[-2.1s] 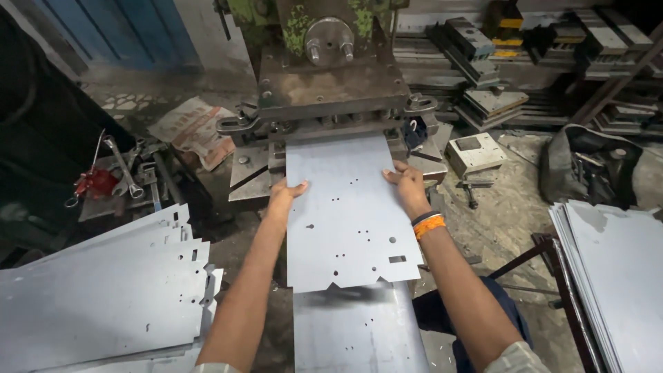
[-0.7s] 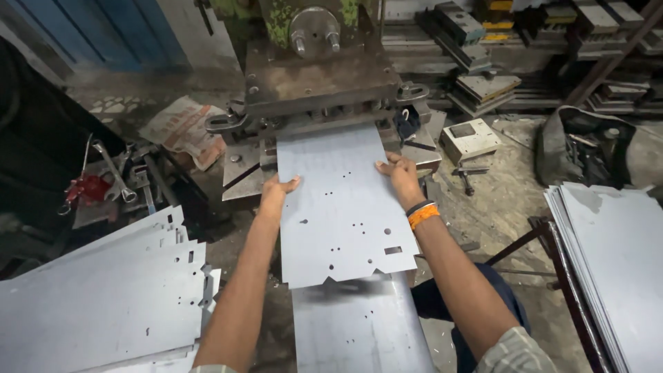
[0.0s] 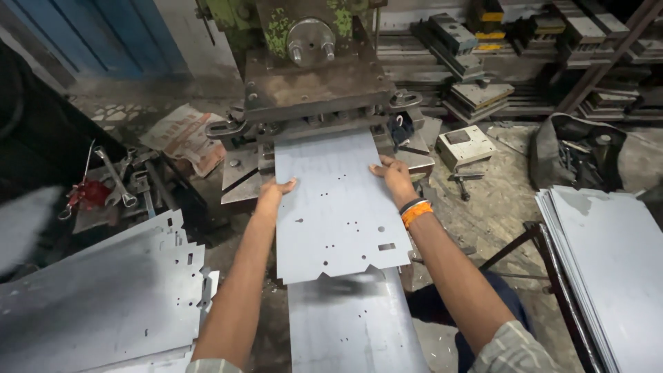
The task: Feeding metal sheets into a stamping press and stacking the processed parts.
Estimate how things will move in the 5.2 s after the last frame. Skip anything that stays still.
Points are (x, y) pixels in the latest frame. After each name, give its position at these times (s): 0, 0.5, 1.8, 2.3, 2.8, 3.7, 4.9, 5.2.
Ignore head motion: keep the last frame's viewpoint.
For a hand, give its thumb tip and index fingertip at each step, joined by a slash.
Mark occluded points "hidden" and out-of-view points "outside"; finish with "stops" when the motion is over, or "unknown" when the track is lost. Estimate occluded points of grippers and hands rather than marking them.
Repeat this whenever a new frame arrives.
punched grey metal sheet: (337, 204) (337, 206) (347, 301) (338, 285) (327, 285) stops
punched grey metal sheet: hidden (75, 294) (75, 294) (75, 294) (75, 294) (98, 303) (349, 248) (339, 206)
left hand: (295, 182)/(287, 176) (299, 180)/(291, 173) (306, 323)/(301, 307) (307, 299)/(286, 292) (261, 287)/(258, 282) (94, 364)/(116, 348) (293, 244)/(294, 235) (301, 186)/(291, 179)
right hand: (372, 167)/(375, 157) (371, 164)/(373, 156) (399, 304)/(397, 277) (380, 280)/(386, 273) (337, 283)/(329, 255) (214, 294)/(231, 277) (395, 221)/(397, 208) (376, 169)/(376, 159)

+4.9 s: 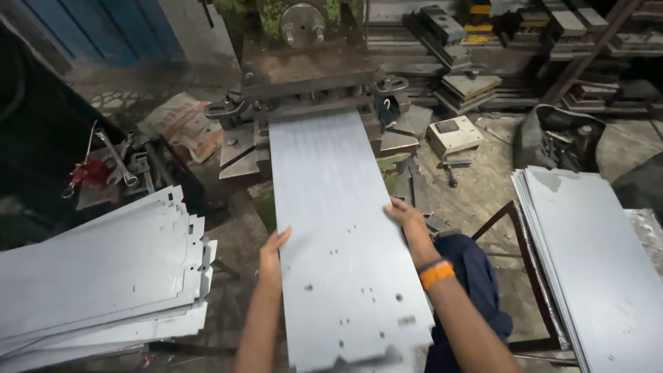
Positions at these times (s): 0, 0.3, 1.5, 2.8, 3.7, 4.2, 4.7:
punched grey metal sheet: (340, 236) (330, 198) (331, 199) (343, 289) stops
punched grey metal sheet: (88, 278) (88, 278) (88, 278) (88, 278) (100, 302) (313, 292) (311, 276)
left hand: (286, 233)/(287, 225) (294, 178)/(284, 171) (294, 170)/(286, 166) (257, 257)/(242, 250) (112, 355)/(149, 335) (266, 324)/(255, 295) (254, 304)/(255, 306)
right hand: (383, 210)/(385, 199) (366, 162)/(366, 152) (365, 155)/(366, 148) (361, 234)/(367, 213) (254, 280)/(255, 283) (470, 220)/(431, 223) (359, 259)/(354, 242)

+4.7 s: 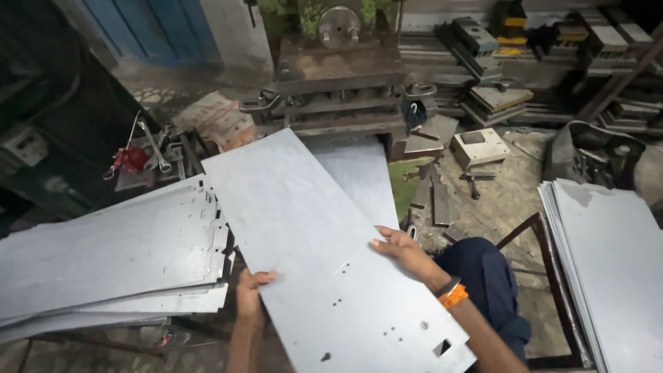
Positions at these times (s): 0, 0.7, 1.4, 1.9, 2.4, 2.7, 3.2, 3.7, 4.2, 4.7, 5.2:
punched grey metal sheet: (326, 259) (366, 232) (348, 179) (351, 177) (351, 180) (351, 177) (351, 178) (354, 198) (359, 261) (355, 255) (352, 256)
left hand: (269, 281)/(270, 283) (317, 240)/(316, 229) (311, 159)/(305, 155) (315, 154)/(310, 152) (314, 157)/(309, 155) (314, 155)/(308, 154) (315, 152)/(309, 152) (317, 188)/(308, 184) (316, 292)/(317, 280) (287, 251)/(278, 235) (326, 226)/(300, 206)
right hand: (376, 245)/(372, 231) (431, 244)/(426, 231) (390, 149)/(391, 144) (391, 143)/(391, 138) (389, 144)/(390, 140) (389, 143)/(391, 138) (387, 142)/(391, 137) (395, 176)/(398, 167) (414, 278)/(411, 261) (401, 242)/(397, 232) (369, 203)/(395, 203)

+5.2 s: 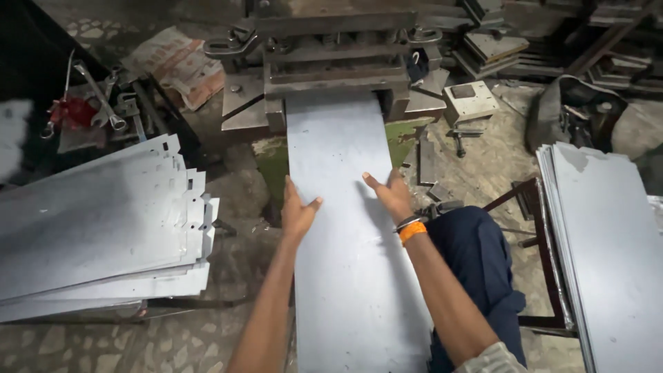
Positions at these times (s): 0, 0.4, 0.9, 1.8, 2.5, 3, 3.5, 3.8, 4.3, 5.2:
punched grey metal sheet: hidden (82, 237) (41, 253) (161, 264) (366, 211) (369, 177) (352, 136) (353, 130) (354, 130) (345, 133)
left hand: (320, 200)/(288, 178) (288, 189)/(272, 181) (173, 242)/(138, 241) (145, 293)/(138, 289) (317, 230)/(315, 214) (288, 169)/(291, 167) (305, 115)/(296, 111) stops
right hand: (365, 173)/(392, 170) (351, 187)/(364, 162) (229, 232)/(240, 223) (336, 204)/(316, 218) (408, 196)/(403, 183) (404, 139)/(408, 133) (381, 97)/(383, 91) (380, 94)/(383, 91) (379, 95)/(384, 92) (373, 94)/(378, 90)

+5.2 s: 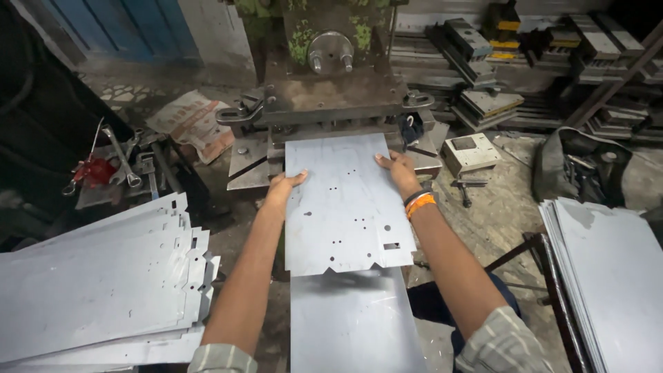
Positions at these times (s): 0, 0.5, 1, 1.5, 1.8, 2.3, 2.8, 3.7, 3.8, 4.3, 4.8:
punched grey metal sheet: (88, 282) (88, 282) (88, 282) (37, 315) (76, 315) (170, 352) (346, 281) (338, 203) (338, 202) (344, 203) (343, 201)
punched grey metal sheet: (345, 203) (357, 276) (354, 304) (349, 313) stops
left hand: (308, 175)/(300, 173) (316, 315)/(302, 284) (308, 333)/(293, 302) (156, 283)/(123, 278) (196, 302)/(179, 290) outside/(133, 372) (306, 319)/(306, 299) (298, 177)/(292, 172) (298, 176)/(293, 173) (305, 175)/(299, 171) (303, 172)/(297, 169)
right hand: (375, 158)/(380, 153) (408, 289)/(410, 254) (401, 301)/(402, 273) (234, 290)/(237, 272) (215, 302)/(230, 292) (334, 369)/(320, 336) (416, 293)/(405, 278) (377, 162)/(378, 152) stops

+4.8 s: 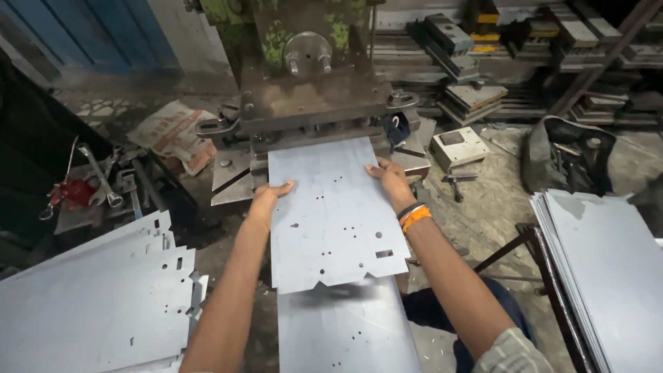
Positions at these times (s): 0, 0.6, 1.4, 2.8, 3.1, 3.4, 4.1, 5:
punched grey metal sheet: (334, 213) (336, 261) (337, 327) stops
punched grey metal sheet: (95, 313) (95, 313) (95, 313) (269, 307) (325, 287) (342, 273) (321, 213) (324, 211)
left hand: (291, 186)/(285, 183) (305, 253)/(282, 236) (196, 318)/(193, 303) (228, 367)/(230, 348) (286, 339)/(288, 319) (301, 307)/(303, 291) (282, 190)/(272, 181) (286, 190)/(278, 184)
right hand: (367, 168)/(369, 161) (367, 234)/(376, 218) (330, 300)/(324, 276) (369, 309)/(346, 312) (396, 317)/(390, 293) (409, 300)/(404, 282) (359, 175)/(359, 168) (363, 176)/(366, 169)

